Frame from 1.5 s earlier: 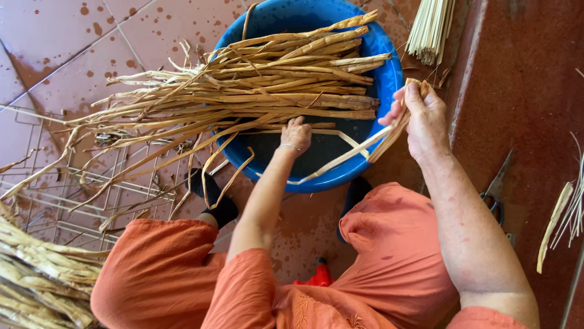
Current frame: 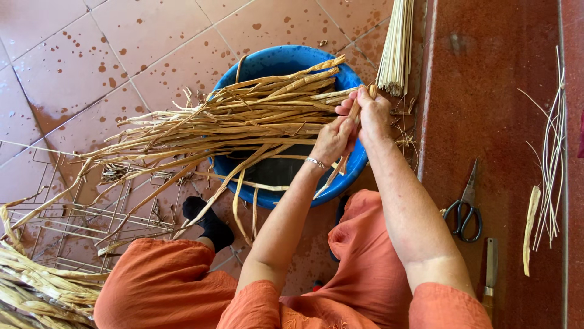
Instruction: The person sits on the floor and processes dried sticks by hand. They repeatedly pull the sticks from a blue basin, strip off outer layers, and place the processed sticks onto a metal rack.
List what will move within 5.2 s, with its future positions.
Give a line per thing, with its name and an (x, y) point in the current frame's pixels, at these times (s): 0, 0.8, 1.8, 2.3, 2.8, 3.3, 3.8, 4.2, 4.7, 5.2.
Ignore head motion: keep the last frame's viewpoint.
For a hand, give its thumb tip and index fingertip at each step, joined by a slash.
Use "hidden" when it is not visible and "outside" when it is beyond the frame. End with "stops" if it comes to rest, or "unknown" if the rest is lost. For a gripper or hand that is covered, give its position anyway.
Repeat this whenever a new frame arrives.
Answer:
bunch of dried stalks: (354, 119) (376, 125) (417, 127) (385, 137) (356, 138) (355, 120) (331, 148) (342, 142) (327, 144) (330, 145)
dried tan stalk: (345, 146) (351, 169) hidden hidden hidden hidden hidden hidden hidden hidden
dried tan stalk: hidden hidden (255, 154) (276, 163) (291, 156) (283, 149) (231, 151) (271, 174) (254, 151) (271, 168)
left hand: (350, 118)/(352, 131) (338, 185)/(335, 189) (283, 165)/(287, 155) (286, 160)/(286, 156) (287, 161)/(291, 161) (281, 154)/(279, 148) (252, 138)/(255, 129) (284, 161)/(289, 164) (272, 140)/(272, 131) (281, 144)/(284, 146)
right hand: (363, 88)/(353, 95) (430, 78)/(420, 82) (471, 88)/(451, 94) (387, 88)/(389, 93) (358, 97)/(352, 95) (335, 118)/(338, 100) (314, 154)/(303, 138) (323, 137)/(319, 133) (315, 145)/(314, 147) (315, 147)/(311, 133)

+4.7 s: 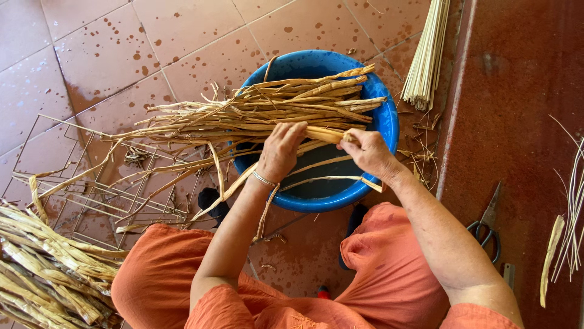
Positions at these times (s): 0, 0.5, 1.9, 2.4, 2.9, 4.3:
bunch of dried stalks: (354, 143) (357, 143) (358, 148) (379, 136) (359, 141) (356, 144)
dried tan stalk: (283, 142) (297, 160) (303, 160) (294, 149) (288, 143) (291, 183)
left hand: (302, 133)/(304, 124) (310, 137)/(312, 140) (332, 141)/(332, 139) (306, 148)/(303, 139) (306, 141)/(309, 131) (335, 153)/(335, 141)
right hand: (342, 143)/(340, 144) (343, 144)/(340, 130) (342, 151)/(343, 147) (364, 129)/(364, 117) (342, 146)/(338, 138) (345, 148)/(340, 140)

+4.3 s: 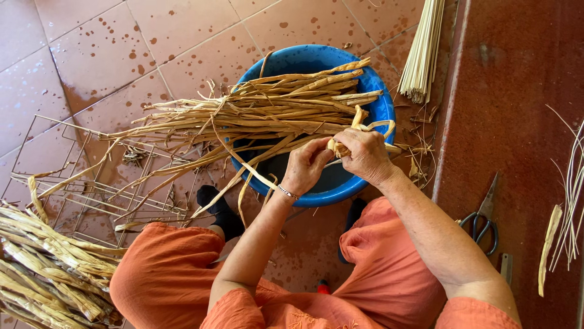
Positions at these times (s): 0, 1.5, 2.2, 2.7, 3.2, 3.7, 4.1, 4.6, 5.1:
bunch of dried stalks: (351, 142) (373, 131) (358, 111) (389, 132) (429, 138) (435, 144) (454, 160) (457, 149) (461, 133)
dried tan stalk: (287, 183) (323, 154) (343, 143) (367, 169) (390, 190) (391, 200) (389, 228) (380, 226) hidden
left hand: (330, 151)/(330, 139) (322, 157)/(319, 139) (359, 128)/(360, 135) (367, 170)/(364, 172) (368, 205)/(359, 208) (343, 238)/(337, 237) (327, 260)/(320, 257) (303, 247)/(300, 246) (291, 156)/(289, 146)
right hand: (340, 146)/(335, 138) (363, 104)/(357, 102) (368, 88)/(358, 96) (438, 79)/(425, 84) (506, 101)/(492, 101) (531, 117)/(516, 113) (565, 141)/(550, 138) unknown

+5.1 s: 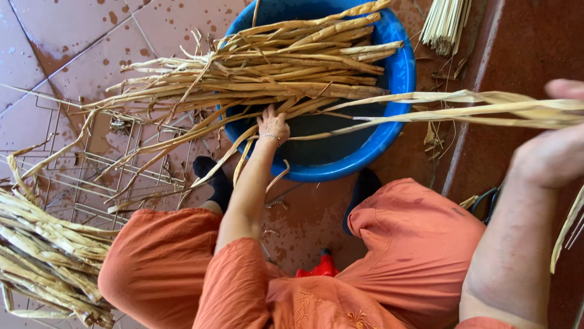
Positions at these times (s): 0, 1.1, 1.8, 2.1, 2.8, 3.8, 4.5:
bunch of dried stalks: (488, 108) (370, 116) (360, 120) (355, 121) (357, 128) (355, 137) (376, 118)
dried tan stalk: (274, 114) (276, 128) (266, 122) (265, 124) (273, 140) (286, 136) (335, 121)
left hand: (287, 126)/(285, 115) (274, 140)/(278, 136) (277, 122)/(278, 110) (282, 121)/(282, 116) (296, 134)/(296, 126) (326, 132)/(330, 123) (335, 125)/(337, 110)
right hand: outside (362, 83)/(373, 55) (343, 118)/(335, 115) (338, 124)/(338, 121) (337, 130)/(335, 118) (334, 134)/(339, 129) (370, 79)/(362, 84)

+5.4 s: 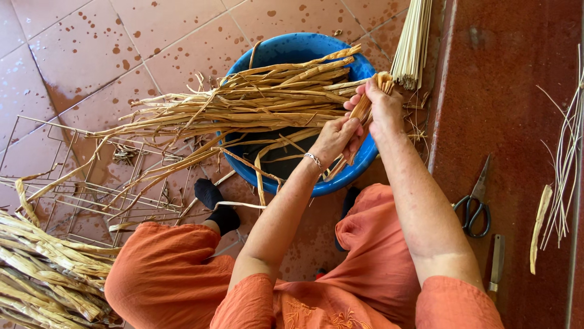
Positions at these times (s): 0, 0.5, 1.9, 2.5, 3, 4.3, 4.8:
bunch of dried stalks: (363, 110) (389, 119) hidden (380, 123) (366, 126) (393, 118) (445, 137)
dried tan stalk: (349, 133) (366, 157) hidden hidden hidden hidden hidden
dried tan stalk: hidden hidden (284, 152) (264, 164) (291, 142) (350, 171) (392, 188)
left hand: (357, 121)/(360, 137) (365, 159)/(365, 176) (293, 157)/(297, 154) (288, 154)/(287, 149) (304, 135)/(306, 133) (351, 175)/(346, 176) (309, 223)/(305, 221)
right hand: (371, 81)/(364, 88) (433, 67)/(420, 76) unknown

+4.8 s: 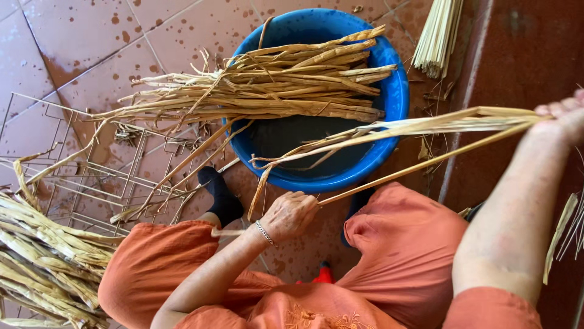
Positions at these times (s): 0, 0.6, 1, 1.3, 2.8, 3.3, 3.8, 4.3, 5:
bunch of dried stalks: (461, 121) (486, 120) (485, 104) (470, 97) (363, 118) (366, 117) (369, 117) (362, 122) (358, 126)
dried tan stalk: (401, 174) (450, 185) (435, 146) (409, 140) hidden hidden hidden hidden hidden
dried tan stalk: hidden (312, 146) (285, 128) (271, 93) (289, 85) (282, 125) (308, 128) (318, 130) (313, 134)
left hand: (314, 209)/(310, 207) (321, 145)/(315, 144) (289, 129)/(291, 126) (277, 99)/(279, 100) (289, 93)/(296, 77) (301, 101)/(304, 107) (317, 119)/(318, 120) (336, 126)/(341, 104) (324, 111)/(323, 110)
right hand: outside/(577, 82) (571, 79)/(567, 86) (564, 72)/(562, 77) (551, 41)/(551, 44) (346, 111)/(338, 97) (345, 107)/(343, 94) (348, 107)/(354, 103) (348, 118)/(349, 108) (336, 120)/(337, 115)

